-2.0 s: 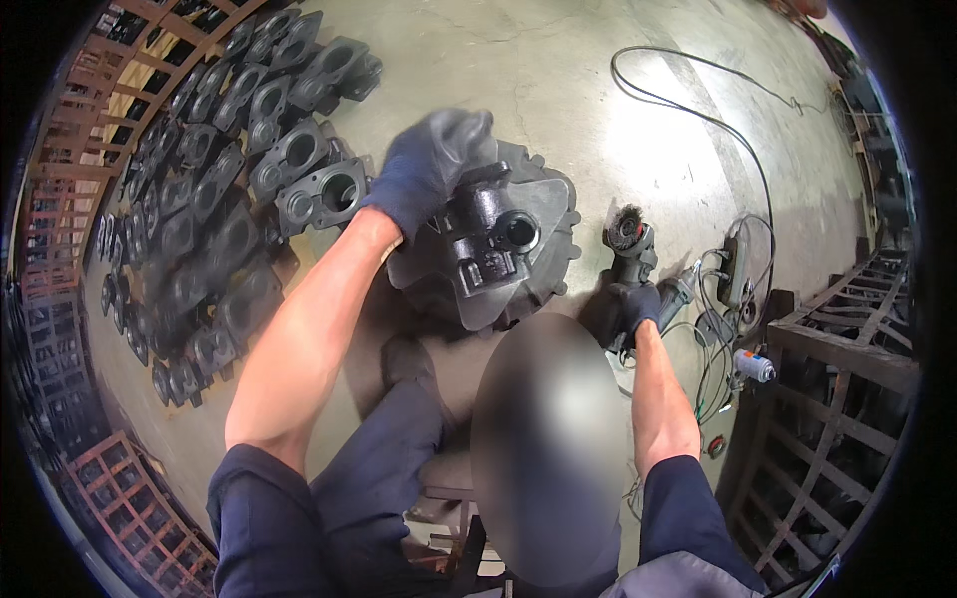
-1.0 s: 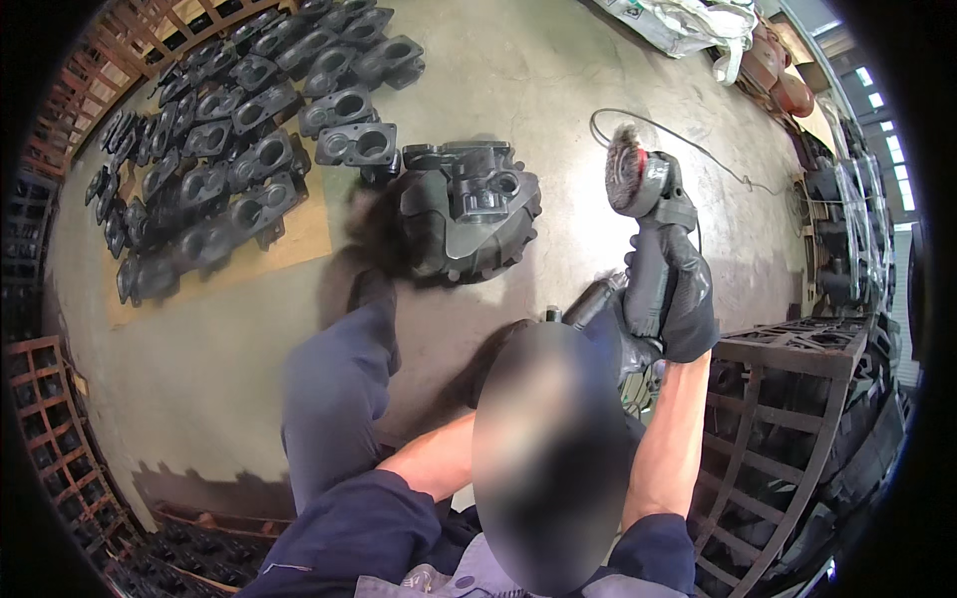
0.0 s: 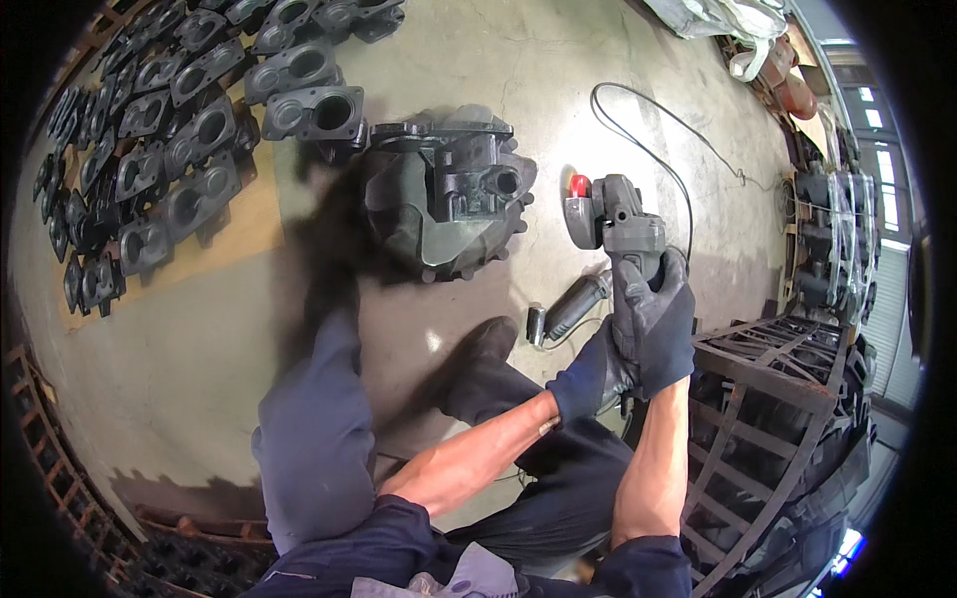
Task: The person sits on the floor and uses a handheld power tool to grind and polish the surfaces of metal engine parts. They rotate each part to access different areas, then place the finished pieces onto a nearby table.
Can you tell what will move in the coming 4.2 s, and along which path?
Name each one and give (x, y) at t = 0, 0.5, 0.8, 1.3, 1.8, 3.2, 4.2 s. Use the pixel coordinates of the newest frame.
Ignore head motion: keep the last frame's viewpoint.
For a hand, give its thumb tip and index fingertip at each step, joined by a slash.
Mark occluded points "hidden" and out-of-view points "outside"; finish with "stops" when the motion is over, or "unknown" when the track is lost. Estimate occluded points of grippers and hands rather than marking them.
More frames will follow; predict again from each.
angle grinder with red wire brush: (634, 254) (606, 258) (596, 260) (576, 249) (577, 245) (585, 244) (577, 253)
left hand: (647, 359)/(648, 314) (628, 366)/(636, 323) (624, 344)/(629, 310) (610, 324)/(617, 294) (614, 333)/(618, 295) (609, 321)/(616, 294) (624, 353)/(614, 303)
right hand: (623, 266)/(643, 251) (591, 294)/(599, 272) (584, 285)/(596, 253) (571, 276)/(592, 240) (570, 273)/(592, 238) (577, 268)/(597, 236) (570, 279)/(592, 244)

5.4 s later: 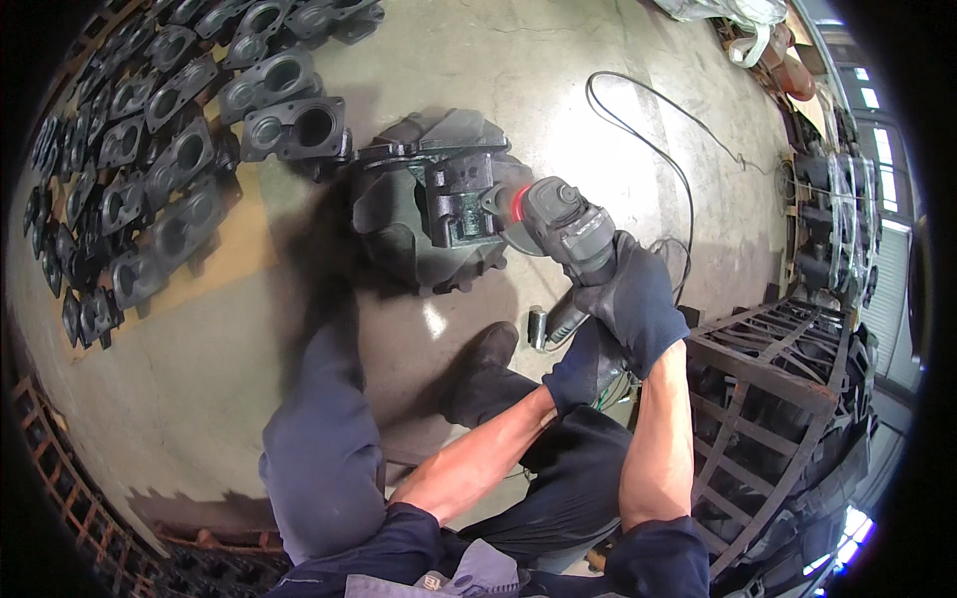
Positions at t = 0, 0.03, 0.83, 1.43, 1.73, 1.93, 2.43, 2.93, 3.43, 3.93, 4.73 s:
dark cast metal flanged engine part: (456, 187) (456, 187) (456, 187) (456, 187) (456, 187) (456, 187) (456, 187) (456, 187) (470, 174) (459, 181) (469, 192)
angle grinder with red wire brush: (591, 259) (590, 258) (589, 266) (613, 270) (622, 261) (613, 250) (729, 347) (671, 298) (599, 259) (582, 251) (564, 257)
left hand: (619, 335)/(619, 302) (619, 336)/(620, 303) (627, 358)/(622, 307) (637, 362)/(640, 321) (636, 353)/(636, 313) (625, 338)/(628, 302) (659, 390)/(646, 335) (569, 338)/(562, 310) (443, 176)/(486, 144) (456, 161)/(441, 161) (461, 189)/(449, 175)
right hand: (583, 290)/(605, 255) (583, 291)/(606, 255) (576, 295)/(600, 260) (600, 303)/(621, 273) (595, 292)/(615, 262) (587, 278)/(605, 251) (663, 306)/(665, 280) (584, 277)/(573, 272) (549, 252)/(539, 248) (542, 249)/(531, 239) (561, 319)/(567, 319)

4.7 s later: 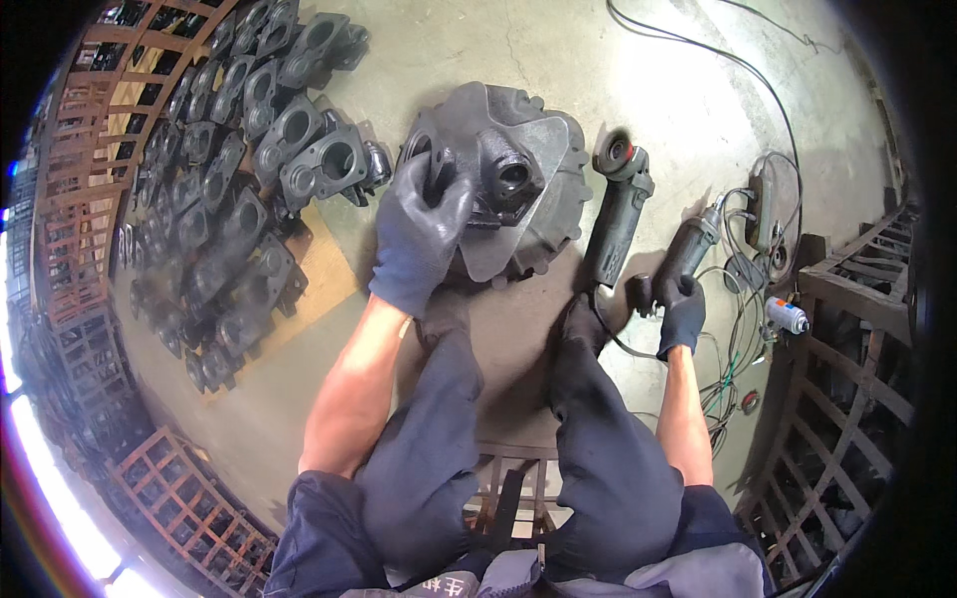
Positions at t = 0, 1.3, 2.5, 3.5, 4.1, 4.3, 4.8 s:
dark cast metal flanged engine part: (476, 176) (436, 197) stops
dark straight die grinder: (683, 260) (707, 269) (609, 278) (604, 270) (604, 261) (603, 259) (608, 252)
left hand: (460, 178)/(448, 167) (751, 461)/(742, 413) (653, 383)/(651, 366) (656, 362)/(650, 341) (660, 352)/(657, 331) (659, 343)/(657, 323) (671, 326)/(670, 316)
right hand: (668, 279)/(677, 276) (767, 345)/(693, 319) (609, 259)/(574, 274) (595, 225)/(568, 258) (597, 220)/(578, 246) (594, 209)/(573, 243) (594, 198)/(570, 234)

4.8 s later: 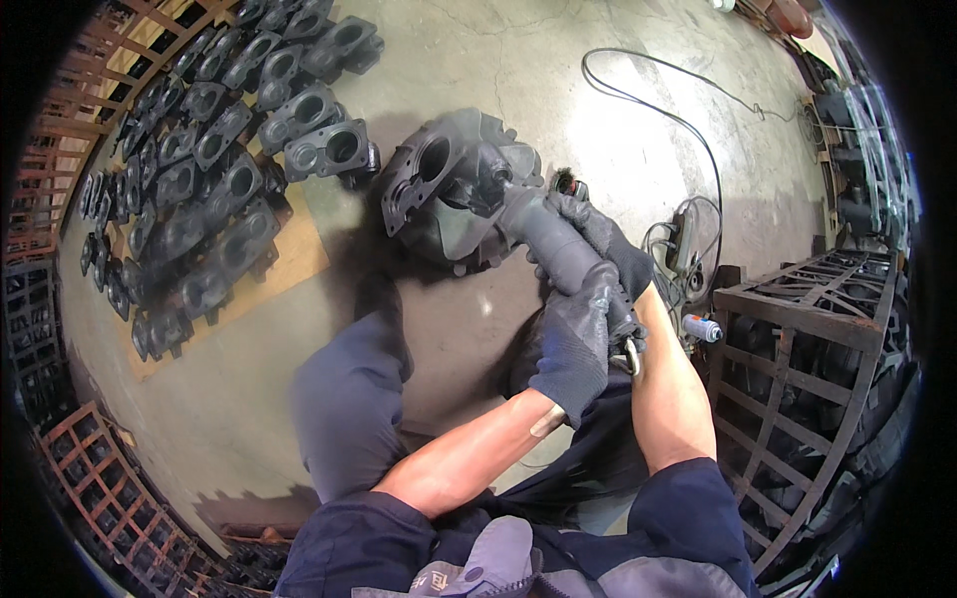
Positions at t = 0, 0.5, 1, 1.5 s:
dark straight die grinder: (555, 245) (554, 247) (594, 262) (693, 282)
left hand: (605, 274)/(603, 278) (601, 278)/(606, 285) (642, 322)/(630, 313) (598, 243)/(584, 201)
right hand: (556, 195)/(534, 221) (557, 198)/(531, 227) (612, 215)/(572, 240) (696, 256)/(685, 252)

